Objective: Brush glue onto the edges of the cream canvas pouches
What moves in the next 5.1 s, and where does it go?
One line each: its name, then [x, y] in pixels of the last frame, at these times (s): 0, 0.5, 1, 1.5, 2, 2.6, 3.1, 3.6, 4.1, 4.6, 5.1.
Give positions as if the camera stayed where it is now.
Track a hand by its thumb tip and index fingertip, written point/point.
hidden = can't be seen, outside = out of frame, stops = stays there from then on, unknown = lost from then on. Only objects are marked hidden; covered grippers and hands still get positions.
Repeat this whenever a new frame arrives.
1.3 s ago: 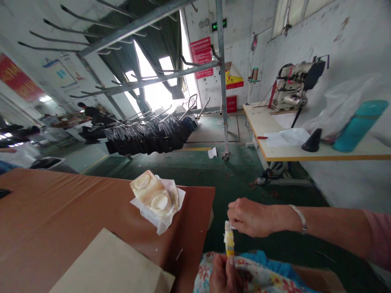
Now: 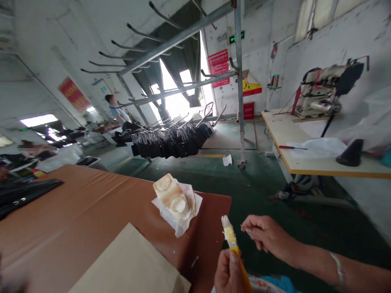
yellow-handled glue brush: [233, 245] [221, 230] [223, 235] [225, 242] [239, 227] [239, 233] [251, 234] [248, 232] [257, 241] [252, 237] [253, 241]
thin metal pin: [246, 230] hidden hidden hidden [239, 215] [242, 218] hidden hidden hidden hidden hidden
right hand: [248, 232]/[243, 235] [223, 238]/[226, 246] [222, 243]/[230, 248] [233, 248]/[234, 253] [247, 227]/[244, 232] [249, 232]/[246, 236] [261, 238]/[260, 241] [260, 232]/[257, 236] [268, 245]/[266, 248] [263, 244]/[265, 247] [265, 247]/[265, 251]

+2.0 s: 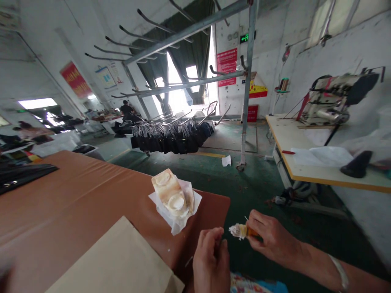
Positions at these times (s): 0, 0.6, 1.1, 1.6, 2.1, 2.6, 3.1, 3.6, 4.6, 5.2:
yellow-handled glue brush: [246, 232] [245, 238] [257, 240] [256, 237] [263, 248] [260, 243] [260, 247] [264, 252] [259, 247] [267, 241]
left hand: [224, 240]/[226, 238] [222, 246]/[228, 246] [210, 230]/[210, 238] [236, 235]/[241, 234] [215, 227]/[220, 233] [239, 240]/[242, 236] [236, 238]/[241, 238] [213, 235]/[220, 232] [238, 237]/[243, 240] [228, 225]/[228, 231]
right hand: [255, 233]/[251, 237] [255, 237]/[252, 242] [268, 245]/[267, 249] [266, 239]/[263, 243] [275, 253]/[274, 257] [270, 252]/[273, 255] [272, 255]/[272, 259] [277, 265]/[283, 263] [271, 253]/[268, 256] [267, 250]/[277, 253]

